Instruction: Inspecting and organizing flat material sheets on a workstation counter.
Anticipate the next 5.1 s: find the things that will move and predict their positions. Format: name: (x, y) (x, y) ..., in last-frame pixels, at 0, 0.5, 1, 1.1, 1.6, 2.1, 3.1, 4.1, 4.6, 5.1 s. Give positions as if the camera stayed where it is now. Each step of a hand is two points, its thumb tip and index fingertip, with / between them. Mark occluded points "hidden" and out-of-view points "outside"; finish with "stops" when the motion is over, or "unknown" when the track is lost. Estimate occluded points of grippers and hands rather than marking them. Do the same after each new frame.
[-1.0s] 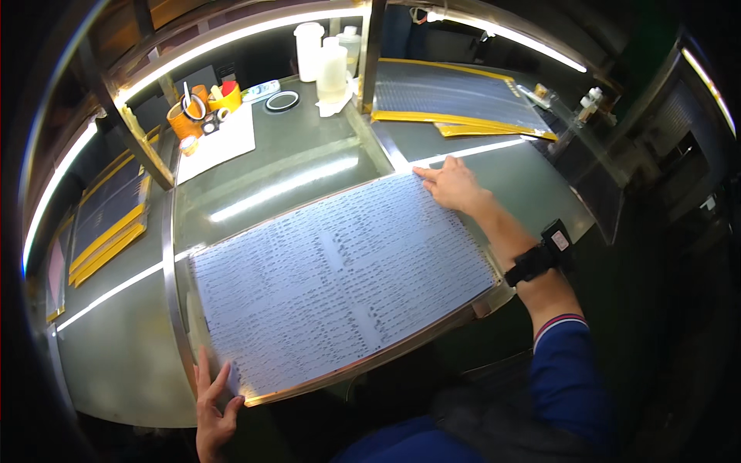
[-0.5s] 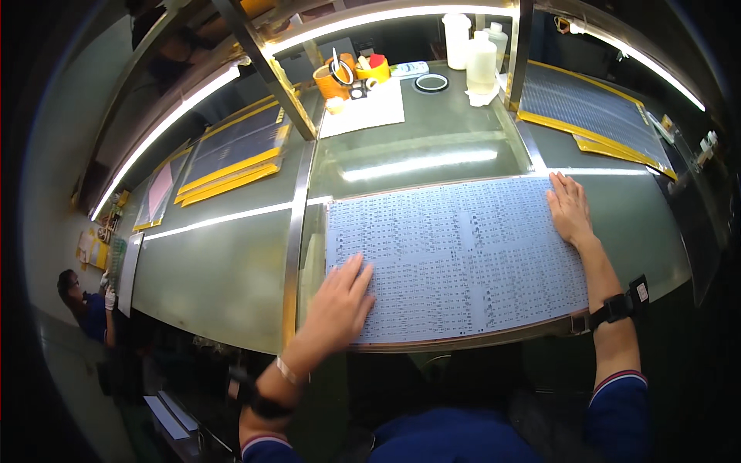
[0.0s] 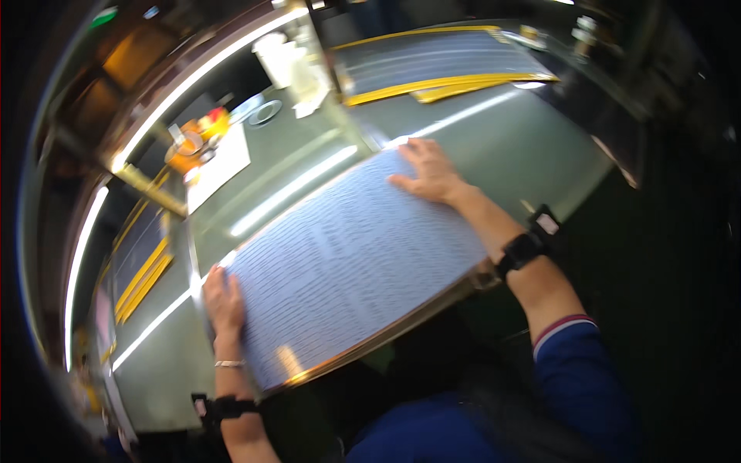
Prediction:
right hand: (392, 184)/(399, 148) (481, 261)/(474, 201) (377, 205)/(375, 173) (391, 171)/(396, 142) (471, 176)/(485, 133) (468, 236)/(468, 196) (509, 191)/(507, 182) (496, 203)/(504, 184) unknown

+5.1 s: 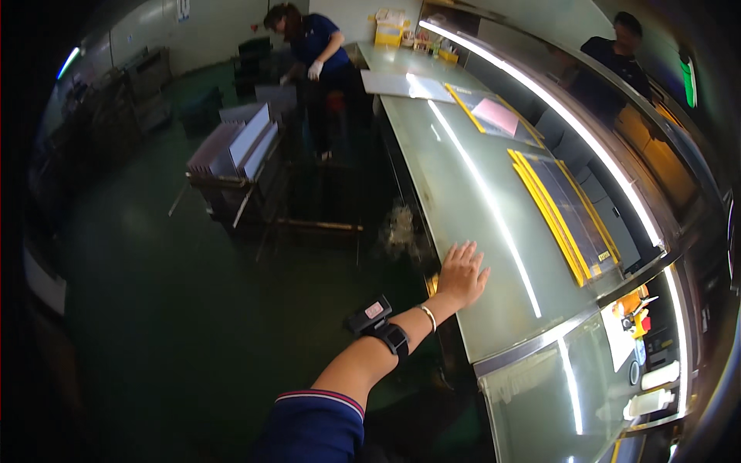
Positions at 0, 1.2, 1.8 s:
left hand: (487, 270)/(479, 252) (414, 462)/(414, 458) outside
right hand: outside (419, 455)/(430, 444) (436, 458)/(446, 454)

